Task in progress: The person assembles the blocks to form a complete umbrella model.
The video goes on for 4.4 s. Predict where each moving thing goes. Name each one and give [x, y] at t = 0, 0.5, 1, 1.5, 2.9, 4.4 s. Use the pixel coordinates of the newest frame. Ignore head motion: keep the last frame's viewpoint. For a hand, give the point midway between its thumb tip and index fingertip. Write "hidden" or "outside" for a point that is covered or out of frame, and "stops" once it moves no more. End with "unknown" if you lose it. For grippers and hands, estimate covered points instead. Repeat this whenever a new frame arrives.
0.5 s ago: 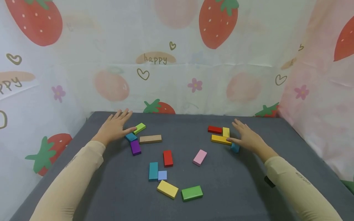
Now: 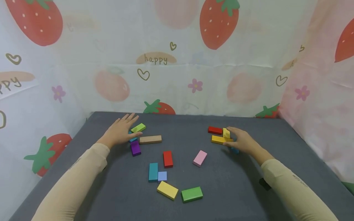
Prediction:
long natural wood block: [150, 139] [150, 139] [150, 139] [151, 139] [155, 139] [170, 139]
long golden yellow block: [222, 140] [222, 140] [222, 140] [222, 140] [213, 141] [196, 140]
left hand: [141, 124] [145, 129] [147, 133] [148, 136] [150, 136] [164, 136]
right hand: [219, 134] [219, 137] [221, 138] [222, 139] [214, 140] [199, 137]

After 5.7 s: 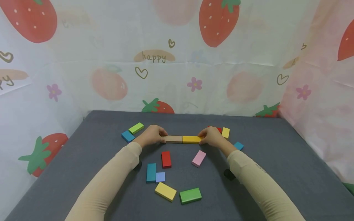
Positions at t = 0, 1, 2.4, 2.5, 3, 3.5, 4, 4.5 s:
bright red block: [166, 160] [166, 160] [167, 160] [167, 160] [172, 157] [179, 154] [181, 151] [182, 149]
pink block: [199, 158] [199, 158] [199, 159] [199, 159] [196, 160] [195, 160] [193, 160] [190, 162]
left hand: [166, 137] [165, 135] [163, 153] [164, 154] [169, 152] [175, 148] [178, 148] [179, 147]
right hand: [196, 137] [196, 137] [198, 153] [198, 154] [195, 153] [194, 154] [192, 154] [190, 155]

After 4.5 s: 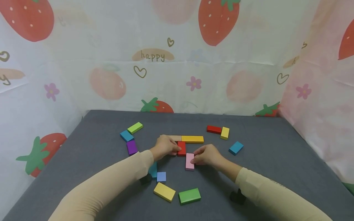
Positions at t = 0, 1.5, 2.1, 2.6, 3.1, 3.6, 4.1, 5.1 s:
left hand: [178, 146] [177, 146] [179, 159] [179, 157] stops
right hand: [189, 155] [186, 158] [183, 159] [182, 157] stops

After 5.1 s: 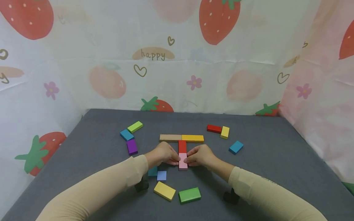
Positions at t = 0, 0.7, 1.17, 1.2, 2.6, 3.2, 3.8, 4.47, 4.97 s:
green block: [190, 195] [190, 195] [190, 195] [190, 195] [185, 189] [184, 186] [183, 181] [183, 178] [184, 178]
wide pale yellow block: [164, 191] [164, 191] [164, 191] [164, 191] [144, 168] [136, 169] stops
long teal block: [153, 171] [153, 171] [153, 171] [153, 171] [122, 162] stops
left hand: [179, 156] [177, 156] [169, 178] [169, 179] [153, 168] [178, 181] [179, 174] stops
right hand: [182, 156] [184, 155] [194, 172] [195, 174] [187, 173] [184, 180] [184, 174] stops

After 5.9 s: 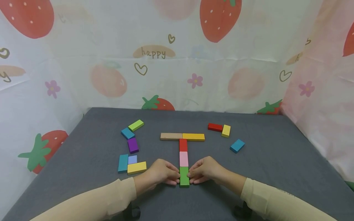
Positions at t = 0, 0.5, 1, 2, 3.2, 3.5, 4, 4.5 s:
lime green block: [136, 125] [136, 125] [136, 125] [138, 125] [149, 130] [149, 131] [151, 131] [153, 131]
short blue block: [237, 145] [237, 145] [237, 145] [237, 145] [236, 146] [235, 146] [233, 146] [230, 146]
left hand: [179, 170] [171, 152] [138, 120] [137, 124] [149, 129] [149, 129] [150, 130] [151, 131]
right hand: [185, 170] [193, 156] [218, 132] [239, 136] [233, 140] [232, 141] [228, 142] [226, 142]

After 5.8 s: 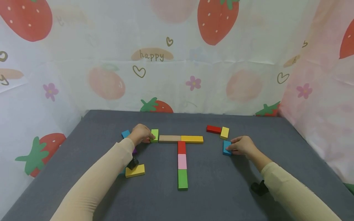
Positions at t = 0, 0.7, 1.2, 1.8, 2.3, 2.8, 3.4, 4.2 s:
short blue block: [227, 148] [227, 148] [227, 148] [227, 148] [226, 147] [223, 147] [218, 145] [211, 140]
left hand: [153, 134] [153, 134] [154, 134] [154, 134] [139, 129] unknown
right hand: [223, 144] [223, 144] [223, 144] [223, 144] [222, 143] [220, 143] [215, 142] [208, 137]

